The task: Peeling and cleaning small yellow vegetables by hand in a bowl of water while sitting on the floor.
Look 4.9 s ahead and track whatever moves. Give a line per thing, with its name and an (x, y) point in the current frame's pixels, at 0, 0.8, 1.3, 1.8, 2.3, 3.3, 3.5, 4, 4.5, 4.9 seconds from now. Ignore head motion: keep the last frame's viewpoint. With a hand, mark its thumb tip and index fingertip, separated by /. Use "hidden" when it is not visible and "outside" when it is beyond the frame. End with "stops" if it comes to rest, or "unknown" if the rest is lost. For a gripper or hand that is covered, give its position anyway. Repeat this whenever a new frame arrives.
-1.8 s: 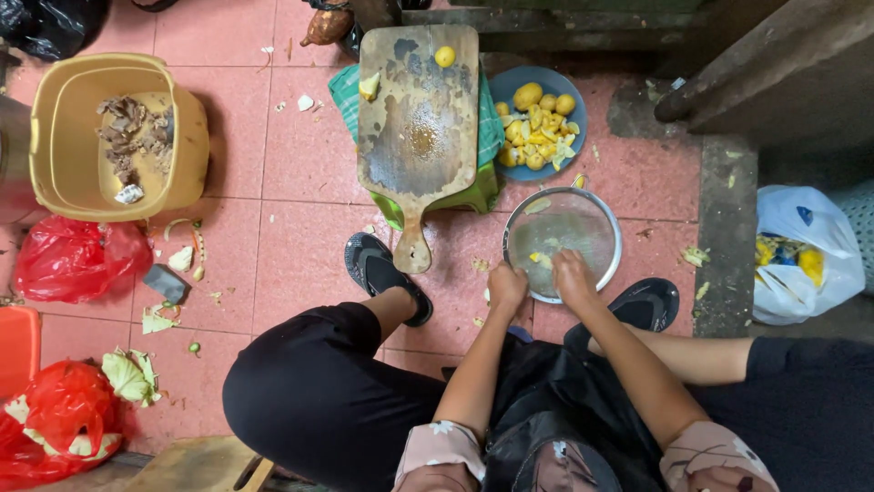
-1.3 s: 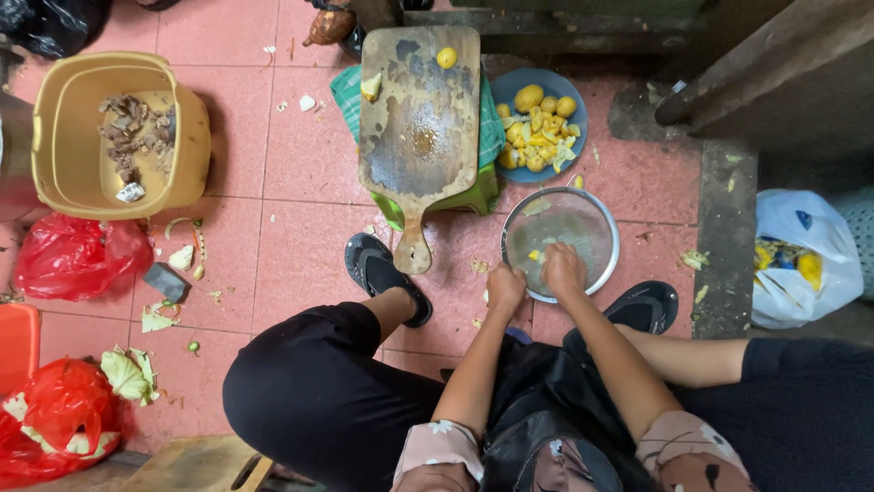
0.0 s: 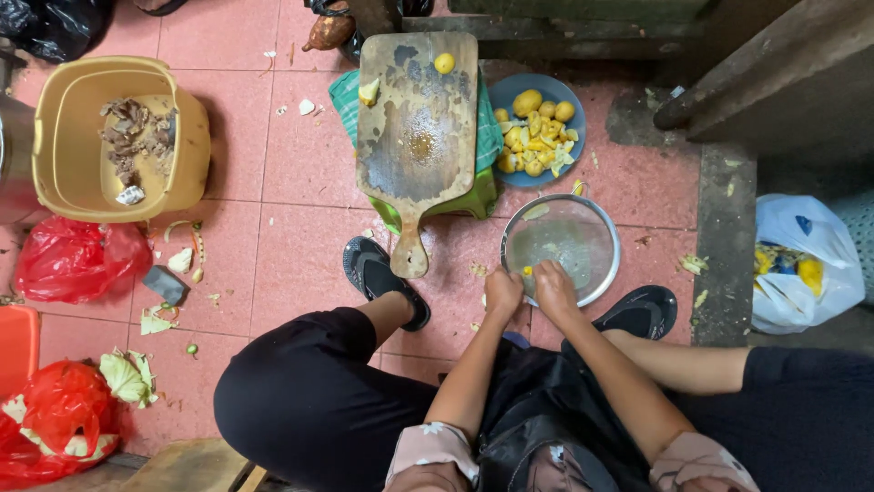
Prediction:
small squeezed lemon piece: (527, 271) (528, 263) (529, 267) (527, 266) (530, 264) (530, 264) (530, 260) (524, 265) (535, 269) (545, 273)
right hand: (537, 276)/(536, 279) (538, 267)/(538, 271) (533, 274)/(532, 269) (531, 265)/(536, 269) (540, 269)/(549, 259) (546, 266)/(546, 269) (542, 271)/(542, 275) (535, 273)/(535, 266) (535, 274)/(524, 264) (537, 272)/(537, 272)

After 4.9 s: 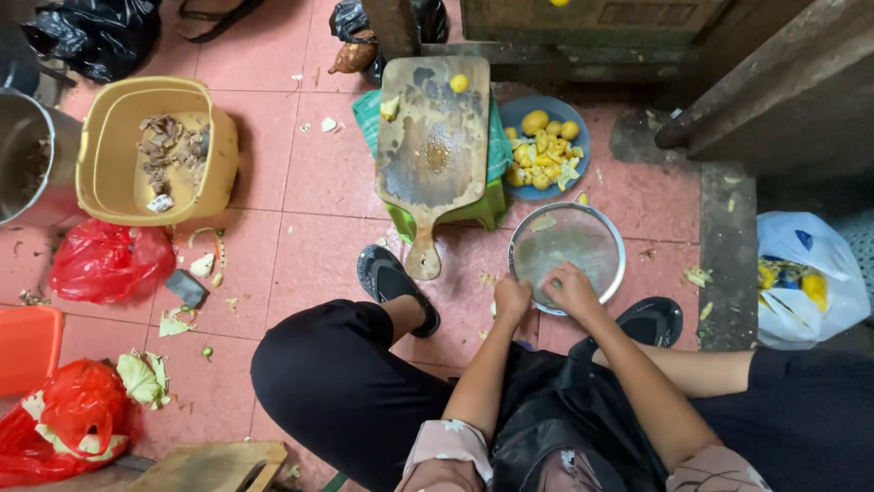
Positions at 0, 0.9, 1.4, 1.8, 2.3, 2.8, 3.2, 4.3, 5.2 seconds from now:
small squeezed lemon piece: (554, 283) (542, 280) (546, 273) (550, 268) (558, 173) hidden hidden hidden hidden
round yellow lemon half: (459, 83) (459, 83) (459, 83) (459, 83) (459, 83) (441, 95) (451, 105) (560, 274) (544, 280)
left hand: (523, 282)/(516, 282) (523, 283)/(520, 285) (521, 283)/(518, 285) (523, 283)/(517, 284) (525, 264)/(508, 262) (519, 252)/(500, 251) (521, 256)/(503, 254) (534, 278)/(523, 284) (535, 290)/(530, 297)
right hand: (546, 282)/(546, 282) (547, 283)/(547, 276) (546, 281)/(548, 278) (550, 278)/(549, 270) (556, 174)/(555, 161) (450, 98)/(448, 90) (459, 113)/(464, 99) (565, 273)/(568, 274) (549, 281)/(545, 279)

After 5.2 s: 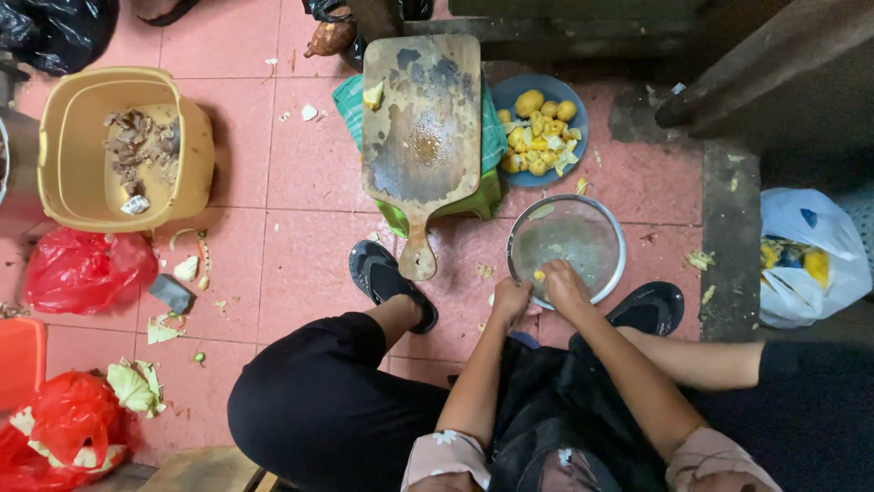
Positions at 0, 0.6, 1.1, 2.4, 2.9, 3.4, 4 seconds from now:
round yellow lemon half: (539, 275) hidden hidden hidden (545, 267) (551, 258) (555, 264)
left hand: (531, 285)/(526, 291) (532, 282)/(526, 289) (534, 283)/(527, 290) (525, 285)/(520, 291) (517, 274)/(505, 287) (479, 261)/(471, 266) (476, 260)/(472, 269)
right hand: (545, 275)/(541, 273) (542, 269)/(543, 266) (538, 267)/(549, 269) (541, 276)/(540, 274) (545, 268)/(556, 269) (553, 257)/(565, 269) (561, 270)/(562, 265)

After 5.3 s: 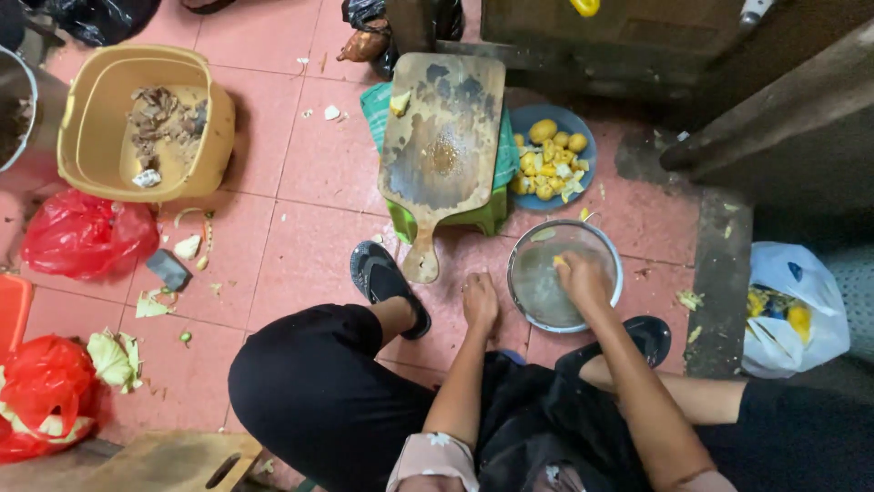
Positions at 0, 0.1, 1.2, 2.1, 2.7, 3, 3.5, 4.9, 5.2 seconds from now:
round yellow lemon half: (559, 260) (563, 216) hidden hidden hidden hidden hidden hidden hidden
pale yellow lemon wedge: (399, 102) (399, 102) (429, 116) (557, 298) (543, 313) (538, 308) hidden (547, 299) (544, 306)
left hand: (483, 272)/(482, 280) (484, 273)/(483, 282) (473, 256)/(478, 261) (518, 285)/(507, 283) (525, 309)/(516, 310) stops
right hand: (560, 264)/(564, 264) (563, 225)/(567, 218) (426, 126)/(421, 105) (559, 309)/(559, 295) (547, 320)/(542, 314) (545, 313)/(542, 312) (549, 299)/(547, 299) (553, 305)/(551, 299) (552, 312)/(545, 302)

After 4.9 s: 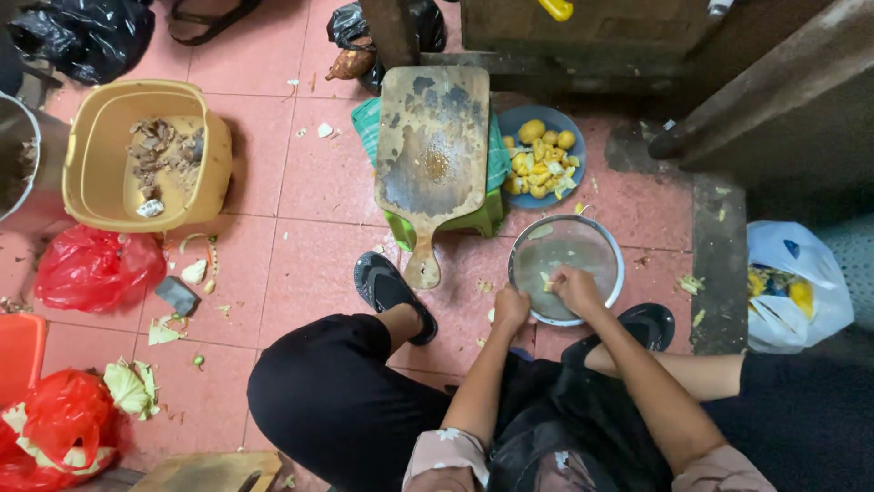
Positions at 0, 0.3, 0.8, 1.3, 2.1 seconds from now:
pale yellow lemon wedge: (548, 283) (546, 290) (543, 296) (537, 289) (622, 237)
left hand: (523, 293)/(516, 293) (523, 290)/(516, 291) (523, 291)/(517, 290) (520, 292)/(514, 293) (507, 276)/(505, 280)
right hand: (553, 287)/(551, 282) (553, 295)/(545, 286) (544, 297)/(539, 290) (543, 291)/(539, 291) (637, 245)/(644, 246)

